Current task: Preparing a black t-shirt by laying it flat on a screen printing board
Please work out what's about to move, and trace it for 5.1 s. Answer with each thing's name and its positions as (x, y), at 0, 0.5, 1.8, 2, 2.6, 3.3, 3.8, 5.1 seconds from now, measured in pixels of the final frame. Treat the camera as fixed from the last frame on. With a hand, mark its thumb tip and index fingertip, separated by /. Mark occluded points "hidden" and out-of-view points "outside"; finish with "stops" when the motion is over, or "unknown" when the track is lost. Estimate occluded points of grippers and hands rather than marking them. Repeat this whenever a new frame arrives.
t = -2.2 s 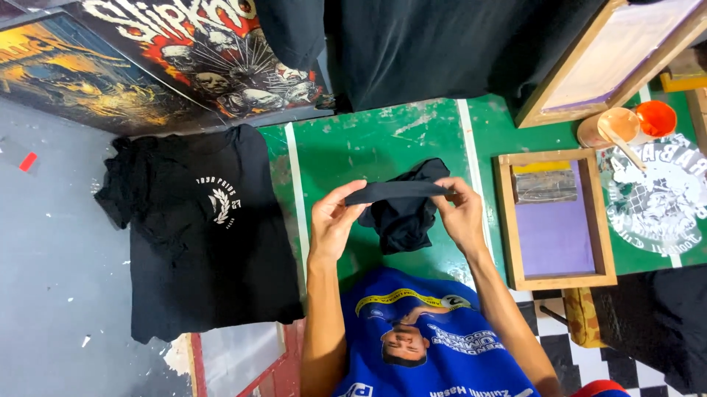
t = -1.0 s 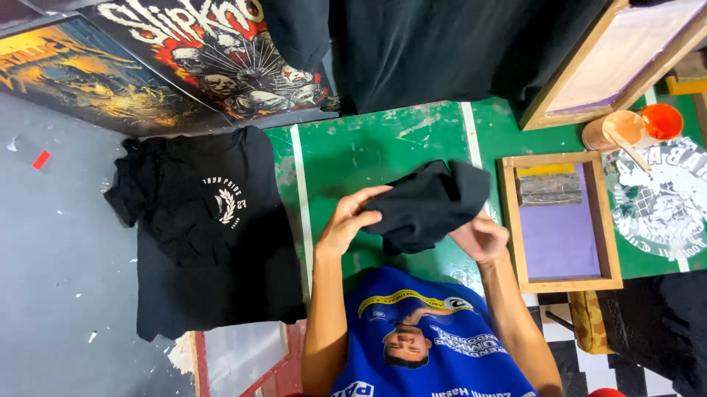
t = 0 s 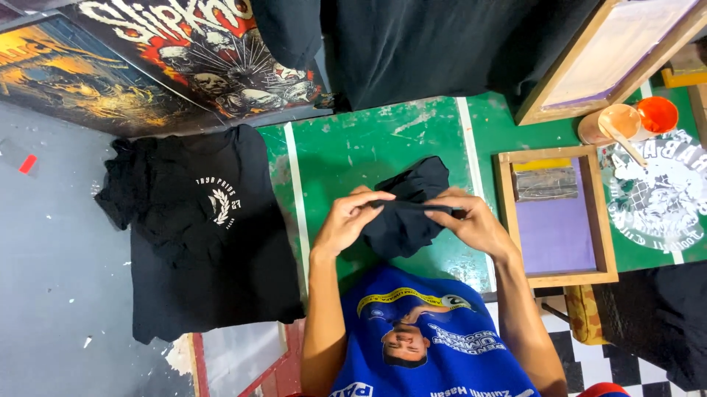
plain black t-shirt: (407, 210) (408, 204) (441, 221) (456, 223) (433, 224) (414, 226) (386, 219) (395, 215)
left hand: (381, 207)/(383, 213) (390, 208)/(395, 197) (417, 234)/(412, 232) (426, 245)/(420, 214) (446, 247)/(453, 236) (404, 226)/(404, 224) (364, 218)/(362, 193) (362, 201)/(358, 191)
right hand: (430, 217)/(428, 213) (416, 212)/(417, 184) (531, 209)/(506, 206) (581, 213)/(559, 206) (461, 252)/(471, 239) (400, 261)/(406, 251) (375, 278)/(390, 275) (434, 190)/(446, 183)

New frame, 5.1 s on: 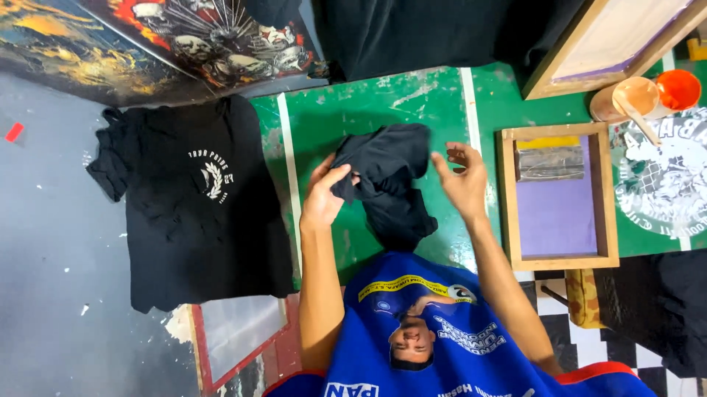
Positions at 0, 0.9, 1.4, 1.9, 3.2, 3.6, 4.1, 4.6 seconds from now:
plain black t-shirt: (387, 182) (378, 156) (401, 171) (378, 176) (375, 170) (372, 170) (377, 174) (382, 178)
left hand: (352, 166)/(348, 155) (320, 127)/(315, 107) (327, 151)/(319, 137) (315, 143)/(303, 125) (385, 193)/(385, 197) (388, 198)/(383, 197) (389, 206)/(386, 211) (378, 207)/(377, 207)
right hand: (429, 157)/(442, 150) (398, 177)/(395, 164) (400, 188)/(405, 177) (404, 229)/(405, 226) (388, 209)/(388, 205) (397, 202)/(395, 201) (405, 205)/(406, 209) (410, 204)/(409, 204)

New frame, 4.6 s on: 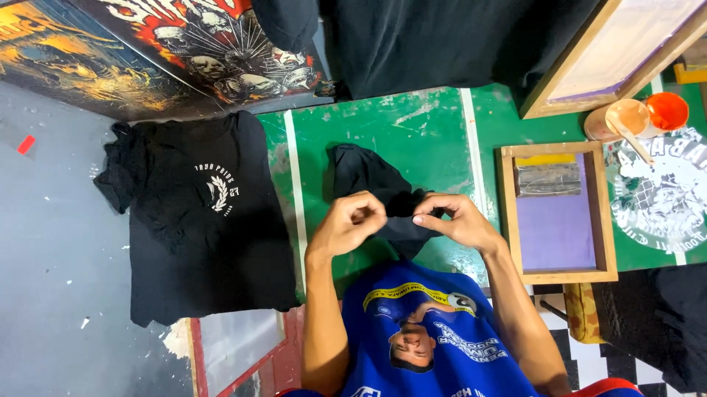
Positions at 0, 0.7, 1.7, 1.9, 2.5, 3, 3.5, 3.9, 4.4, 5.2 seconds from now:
plain black t-shirt: (389, 196) (391, 201) (384, 193) (376, 192) (383, 197) (381, 197) (379, 194) (378, 197) (374, 196) (378, 201)
left hand: (385, 224)/(385, 225) (390, 228)/(388, 221) (404, 216)/(407, 203) (408, 221)/(408, 207) (388, 210)/(389, 207) (377, 214)/(381, 213) (379, 223)/(379, 225) (402, 242)/(400, 232) (404, 246)/(404, 222) (374, 227)/(370, 234)
right hand: (416, 222)/(415, 222) (420, 224)/(420, 224) (419, 208)/(424, 200) (418, 215)/(418, 206) (411, 224)/(409, 222) (409, 231)/(411, 239) (408, 236)/(405, 239) (411, 238)/(410, 242) (414, 239)/(414, 243) (426, 237)/(425, 241)

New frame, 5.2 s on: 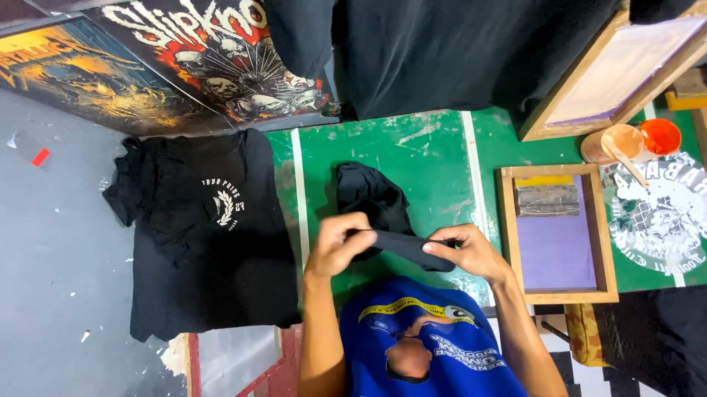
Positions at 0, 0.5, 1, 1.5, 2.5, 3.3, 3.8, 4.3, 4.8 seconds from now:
plain black t-shirt: (382, 215) (373, 209) (372, 210) (378, 210) (386, 224) (399, 231) (388, 221) stops
left hand: (379, 240)/(375, 247) (405, 258)/(396, 259) (414, 263)/(411, 248) (402, 261)/(396, 251) (396, 257)/(382, 264) (391, 260)/(385, 246) (392, 262)/(389, 250) (392, 263)/(386, 256) (400, 266)/(400, 255)
right hand: (429, 251)/(428, 255) (424, 256)/(424, 260) (415, 254)/(416, 259) (428, 257)/(430, 263) (434, 258)/(437, 264) (437, 260)/(438, 266) (433, 265)/(436, 270) (432, 271)/(440, 277) (430, 245)/(429, 254)

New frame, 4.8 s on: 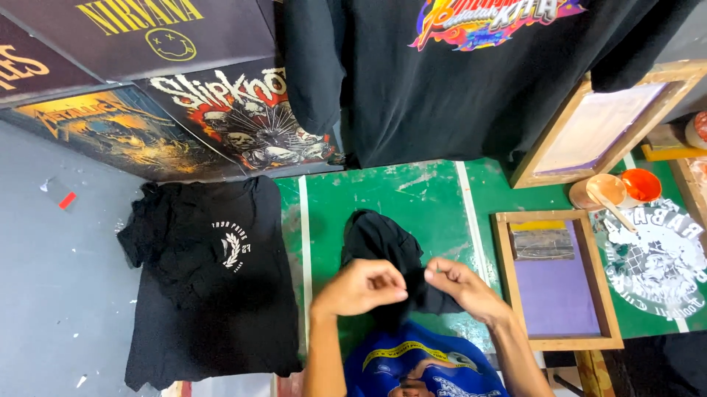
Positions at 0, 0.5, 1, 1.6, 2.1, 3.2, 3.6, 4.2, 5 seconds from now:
plain black t-shirt: (392, 254) (380, 245) (382, 247) (380, 250) (380, 249) (374, 249) (374, 241) (388, 257) (369, 269)
left hand: (401, 295)/(400, 285) (408, 266)/(407, 258) (394, 263)/(399, 266) (387, 276)/(388, 274) (398, 276)/(385, 280) (375, 265)/(381, 251) (383, 269)/(378, 259) (385, 273)/(380, 263) (377, 260)/(363, 260)
right hand: (429, 276)/(428, 285) (411, 267)/(412, 231) (404, 277)/(413, 226) (411, 263)/(413, 276) (400, 278)/(407, 288) (432, 278)/(440, 244) (388, 283)/(395, 260) (435, 261)/(433, 255) (391, 275)/(393, 250)

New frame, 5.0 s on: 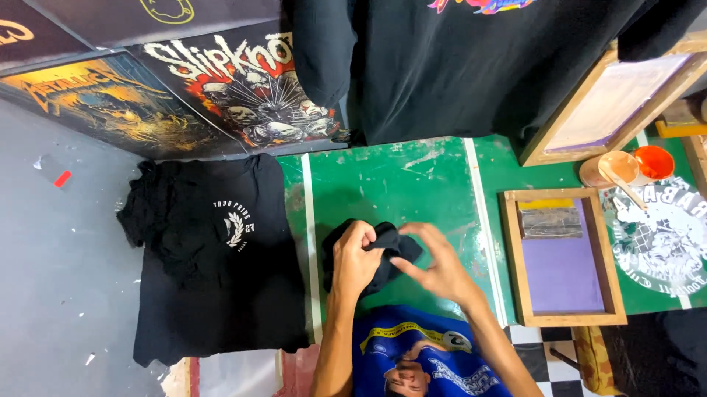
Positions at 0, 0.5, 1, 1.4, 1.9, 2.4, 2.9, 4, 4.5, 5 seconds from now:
plain black t-shirt: (378, 251) (391, 254) (390, 235) (391, 238) (389, 249) (395, 243) (415, 234) (406, 247) (406, 260) (425, 289)
left hand: (385, 242)/(372, 242) (382, 252)/(375, 246) (379, 245)/(385, 227) (374, 247)/(376, 226) (355, 240)/(353, 231) (355, 234)/(354, 202) (376, 249)/(354, 203) (402, 250)/(400, 235) (357, 253)/(352, 245) (367, 285)/(358, 274)
right hand: (400, 258)/(403, 232) (434, 234)/(436, 228) (417, 264)/(423, 233) (418, 234)/(417, 229) (422, 247)/(422, 255) (440, 215)/(432, 230) (474, 214)/(468, 210) (464, 243)/(468, 245) (475, 297)/(492, 281) (532, 318)/(524, 310)

